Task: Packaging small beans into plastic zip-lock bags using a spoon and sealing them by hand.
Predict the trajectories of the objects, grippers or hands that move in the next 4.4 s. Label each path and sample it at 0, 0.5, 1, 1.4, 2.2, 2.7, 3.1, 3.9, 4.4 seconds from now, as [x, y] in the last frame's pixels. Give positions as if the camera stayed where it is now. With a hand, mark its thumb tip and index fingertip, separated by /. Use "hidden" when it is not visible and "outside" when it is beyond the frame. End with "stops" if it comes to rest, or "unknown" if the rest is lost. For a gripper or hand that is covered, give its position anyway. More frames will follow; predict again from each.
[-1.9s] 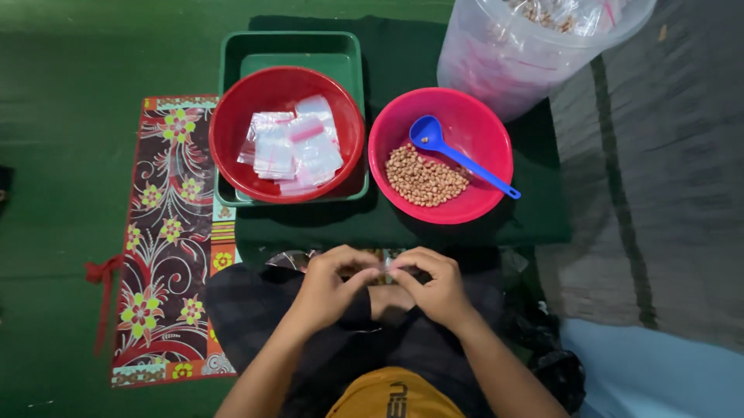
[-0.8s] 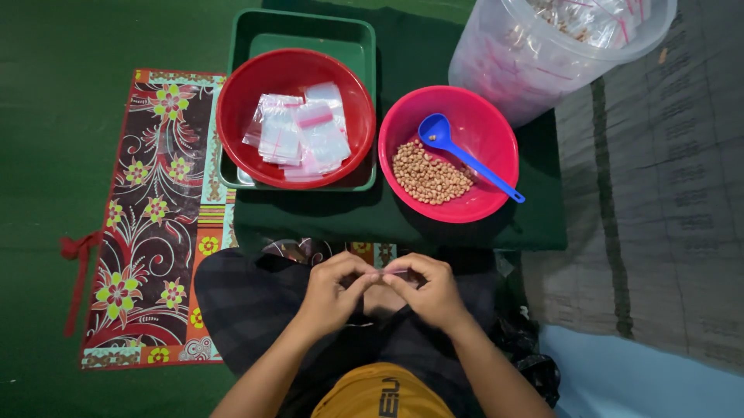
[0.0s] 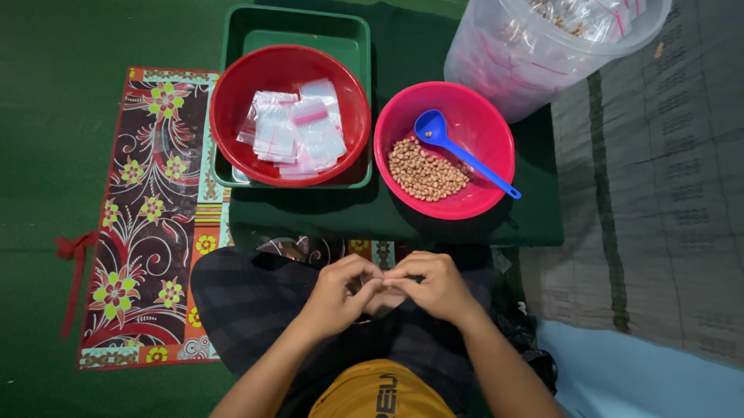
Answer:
small clear zip-lock bag: [385, 286] [550, 26] hidden hidden hidden hidden hidden hidden hidden
small clear zip-lock bag: hidden hidden hidden hidden [365, 295] [367, 278] [368, 293] [372, 296] [370, 288]
left hand: [383, 281]/[381, 281] [370, 284]/[370, 270] [294, 173]/[288, 171] [292, 158]/[299, 131] [368, 311]/[366, 285] [353, 286]/[353, 285] [374, 301]/[367, 303] [359, 309]/[365, 296] [359, 296]/[362, 293]
right hand: [386, 279]/[383, 278] [582, 56]/[591, 39] [446, 269]/[442, 263] [449, 279]/[445, 273] [372, 292]/[369, 288] [399, 269]/[409, 257] [367, 300]/[377, 300] [383, 295]/[385, 299] [465, 243]/[485, 231]

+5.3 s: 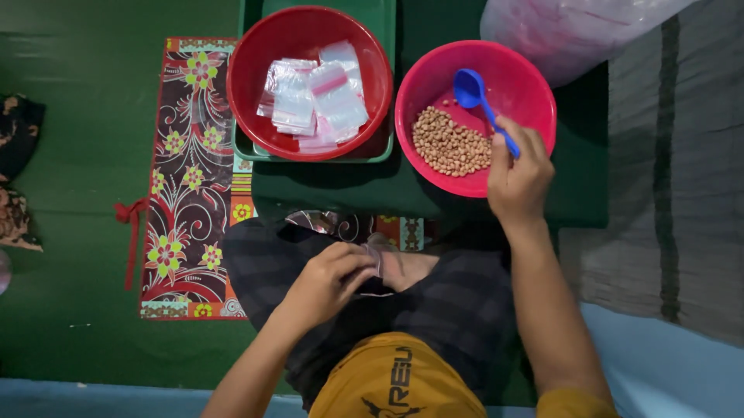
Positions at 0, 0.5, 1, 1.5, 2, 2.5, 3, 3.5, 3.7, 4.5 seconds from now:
blue plastic spoon: [485, 107] [499, 117] [502, 128] [491, 129] [508, 127] [494, 128] [501, 134] [475, 140] stops
small clear zip-lock bag: [382, 255] [404, 185] [442, 113] [430, 100] [427, 111] [429, 115] [432, 112] [440, 137] [433, 230] [382, 260]
left hand: [376, 271]/[380, 265] [398, 198]/[396, 191] [441, 123]/[437, 126] [431, 109]/[424, 112] [422, 118]/[422, 112] [425, 123]/[418, 104] [438, 111]/[441, 107] [433, 153]/[438, 149] [442, 234]/[445, 233] [379, 261]/[380, 260]
right hand: [501, 133]/[498, 118] [558, 137]/[549, 125] [543, 183]/[542, 164] [504, 162]/[504, 146] [553, 162]/[549, 145] [533, 176]/[530, 161] [524, 170]/[525, 155] [490, 193]/[504, 161] [442, 231]/[443, 212] [383, 263]/[389, 269]

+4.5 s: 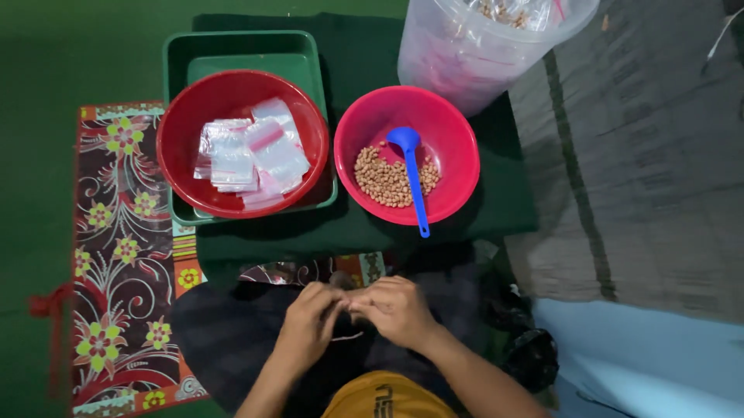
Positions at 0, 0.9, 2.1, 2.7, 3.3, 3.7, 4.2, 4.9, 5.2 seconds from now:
small clear zip-lock bag: [349, 302] [587, 29] hidden hidden hidden hidden hidden hidden hidden
small clear zip-lock bag: hidden hidden hidden [241, 163] [351, 311] [365, 299] [371, 307] [361, 295] [362, 302]
spare clear zip-lock bags: hidden hidden hidden hidden [339, 322] [328, 312] [230, 150] [231, 161] [231, 161]
left hand: [345, 303]/[347, 302] [329, 305]/[330, 291] [273, 173]/[270, 162] [237, 148]/[242, 143] [349, 309]/[343, 285] [343, 306]/[335, 295] [240, 167]/[216, 131] [351, 297]/[350, 293] [348, 300]/[345, 296]
right hand: [350, 305]/[357, 309] [484, 208]/[485, 204] [456, 277]/[458, 274] [388, 289]/[388, 286] [351, 305]/[350, 287] [378, 274]/[369, 269] [387, 289]/[384, 283] [375, 280]/[376, 270] [367, 293]/[382, 279]

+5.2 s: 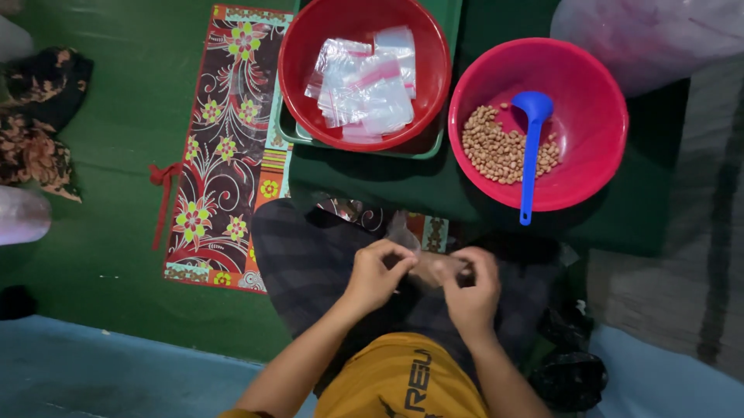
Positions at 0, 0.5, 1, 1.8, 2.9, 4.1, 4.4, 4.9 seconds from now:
blue plastic spoon: [531, 150] [531, 150] [531, 150] [538, 146] [638, 136] [564, 157] [545, 157] [532, 146]
small clear zip-lock bag: [428, 267] [422, 270] [426, 264] [428, 268] [501, 132] [496, 136] [505, 128] [529, 181]
left hand: [414, 260]/[413, 255] [420, 273]/[420, 274] [416, 275]/[411, 270] [418, 272]/[420, 265] [481, 137]/[475, 140] [480, 106]/[477, 109] [494, 107]/[485, 117] [518, 182]/[529, 178]
right hand: [437, 260]/[456, 252] [429, 266]/[426, 261] [434, 268]/[439, 275] [516, 207]/[527, 179] outside/[717, 179] [561, 203]/[567, 185] [537, 206]/[542, 191] [518, 189]/[533, 162]

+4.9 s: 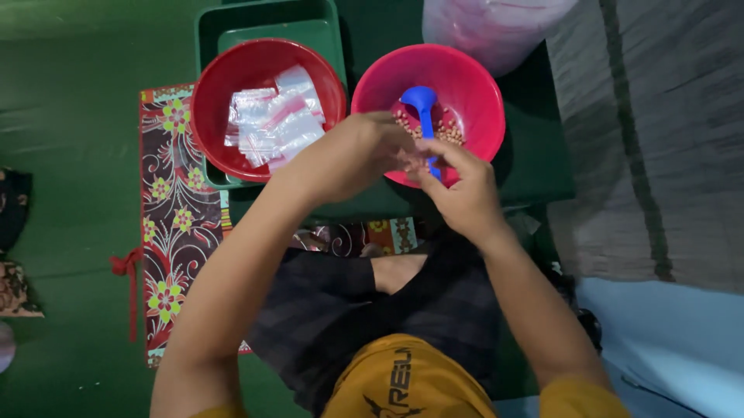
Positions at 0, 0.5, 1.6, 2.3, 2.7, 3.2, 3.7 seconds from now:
small clear zip-lock bag: [416, 160] [391, 215] [466, 137] hidden hidden hidden hidden
small clear zip-lock bag: hidden hidden hidden hidden [238, 130] [356, 286] [362, 255]
left hand: [406, 163]/[413, 157] [386, 206]/[384, 203] [344, 258]/[342, 233] [273, 135]/[273, 124] [238, 122]/[248, 128] [362, 284]/[354, 270] [350, 267]/[352, 264]
right hand: [414, 170]/[415, 144] [389, 198]/[389, 193] [475, 107]/[470, 117] [299, 317]/[325, 295] [301, 310]/[308, 286] [361, 287]/[359, 289] [383, 256]/[399, 229]

